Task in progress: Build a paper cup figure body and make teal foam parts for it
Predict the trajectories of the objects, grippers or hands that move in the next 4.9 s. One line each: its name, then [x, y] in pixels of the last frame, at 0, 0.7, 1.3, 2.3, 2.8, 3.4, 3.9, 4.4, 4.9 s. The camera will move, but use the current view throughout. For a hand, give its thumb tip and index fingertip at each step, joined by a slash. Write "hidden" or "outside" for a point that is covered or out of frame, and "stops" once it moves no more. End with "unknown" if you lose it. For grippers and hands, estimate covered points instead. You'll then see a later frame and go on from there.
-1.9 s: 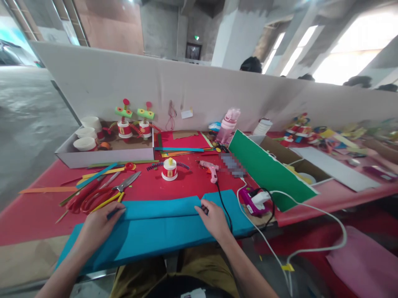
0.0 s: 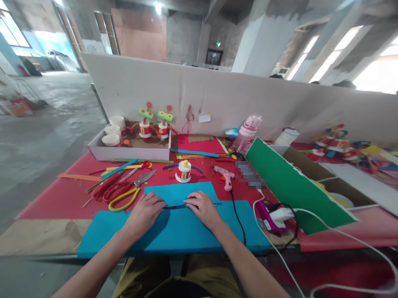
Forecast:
left hand: [161, 207]/[166, 204] [161, 198]/[163, 200] [163, 195]/[162, 200] [171, 197]/[169, 201] [171, 198]/[168, 201] [171, 199]/[169, 202] [171, 198]/[178, 195] [170, 199]/[183, 201] [169, 197]/[171, 200]
right hand: [187, 204]/[183, 202] [202, 195]/[201, 197] [194, 195]/[195, 199] [187, 197]/[189, 200] [187, 197]/[190, 199] [186, 197]/[191, 200] [186, 198]/[191, 200] [205, 195]/[206, 197] [200, 197]/[200, 196]

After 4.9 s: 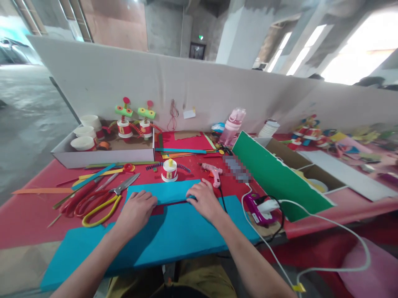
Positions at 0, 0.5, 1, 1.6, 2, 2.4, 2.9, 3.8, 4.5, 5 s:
teal foam sheet: [168, 193] [161, 212] [166, 195] [168, 181] stops
left hand: [153, 203]/[156, 205] [147, 225]/[150, 224] [161, 184]/[162, 187] [165, 170]/[168, 168] [162, 192]/[164, 194] [162, 188]/[163, 193] [161, 187]/[160, 191] [162, 186]/[169, 188] stops
right hand: [188, 198]/[188, 197] [182, 219]/[180, 215] [172, 186]/[173, 187] [177, 172]/[177, 169] [172, 195]/[173, 190] [172, 190]/[173, 191] [172, 187]/[176, 188] [173, 187]/[176, 187] [190, 183]/[191, 185] [195, 183]/[196, 185]

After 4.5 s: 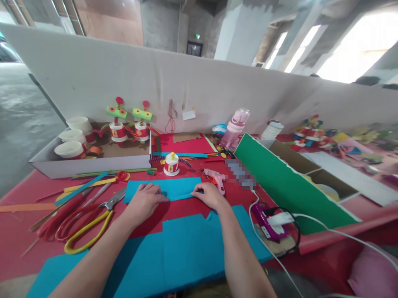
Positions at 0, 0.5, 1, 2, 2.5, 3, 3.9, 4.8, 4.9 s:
left hand: [160, 199]/[168, 201] [159, 198]/[168, 201] [149, 202]/[157, 197] [137, 200]/[135, 205] [135, 202]/[132, 205] [136, 203]/[131, 205] [132, 206]/[131, 207] stops
right hand: [191, 193]/[192, 195] [196, 193]/[198, 195] [161, 203]/[160, 199] [157, 200]/[158, 202] [157, 201]/[159, 202] [157, 201]/[158, 199] [148, 205]/[147, 201] [150, 204]/[152, 205] [150, 204]/[152, 205]

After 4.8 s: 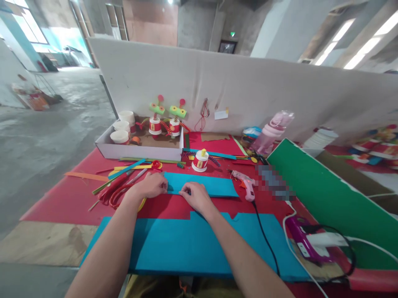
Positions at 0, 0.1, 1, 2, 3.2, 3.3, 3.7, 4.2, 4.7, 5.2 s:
left hand: [165, 190]/[164, 193] [165, 191]/[164, 193] [165, 190]/[162, 192] [164, 189]/[161, 191] [186, 191]/[185, 193] [185, 191]/[184, 193] [186, 191]/[187, 192] [184, 192]/[197, 193] [188, 193]/[198, 193] [188, 193]/[198, 193]
right hand: [180, 192]/[182, 194] [180, 192]/[182, 194] [179, 191]/[182, 193] [180, 196]/[172, 192] [205, 192]/[206, 195] [205, 193]/[206, 195] [205, 192]/[208, 195] [213, 190]/[215, 192] [228, 194]/[228, 196] [231, 195]/[232, 196]

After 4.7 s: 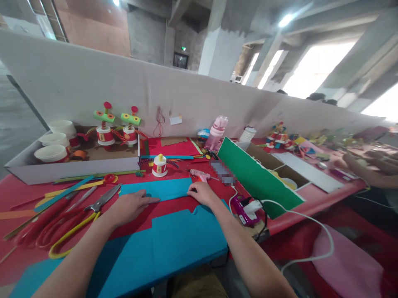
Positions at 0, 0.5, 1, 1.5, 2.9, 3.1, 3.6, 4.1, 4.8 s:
left hand: [147, 202]/[159, 199] [147, 202]/[159, 199] [147, 202]/[159, 199] [147, 202]/[158, 200] [149, 205]/[164, 200] [150, 204]/[164, 200] [151, 204]/[164, 200] [126, 190]/[129, 192] [123, 201]/[123, 206]
right hand: [187, 192]/[188, 194] [190, 193]/[191, 194] [192, 194]/[192, 194] [192, 195]/[193, 194] [168, 223]/[173, 198] [172, 220]/[178, 196] [177, 209]/[186, 192] [143, 215]/[145, 193] [140, 223]/[141, 196]

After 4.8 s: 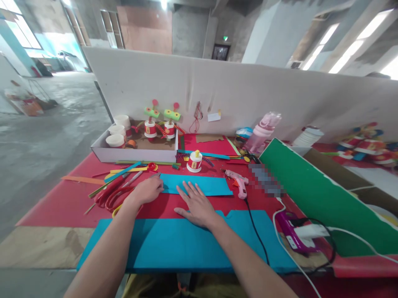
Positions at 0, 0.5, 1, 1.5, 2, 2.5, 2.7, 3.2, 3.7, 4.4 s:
teal foam sheet: [195, 185] [197, 185] [197, 185] [197, 185] [197, 185] [197, 185] [198, 185] [213, 194] [180, 186] [173, 195]
left hand: [161, 187]/[161, 192] [175, 196]/[176, 185] [172, 213]/[165, 192] [183, 211]/[182, 192] [190, 209]/[192, 194] [166, 202]/[166, 190] [173, 194]/[176, 191] [196, 209]/[198, 206] [170, 167]/[172, 170] [173, 173]/[174, 168]
right hand: [175, 211]/[177, 187] [175, 210]/[177, 188] [180, 207]/[183, 187] [191, 217]/[193, 194] [193, 214]/[193, 193] [193, 214]/[193, 194] [194, 214]/[194, 194] [218, 188]/[208, 185] [174, 181]/[169, 178] [182, 174]/[182, 183]

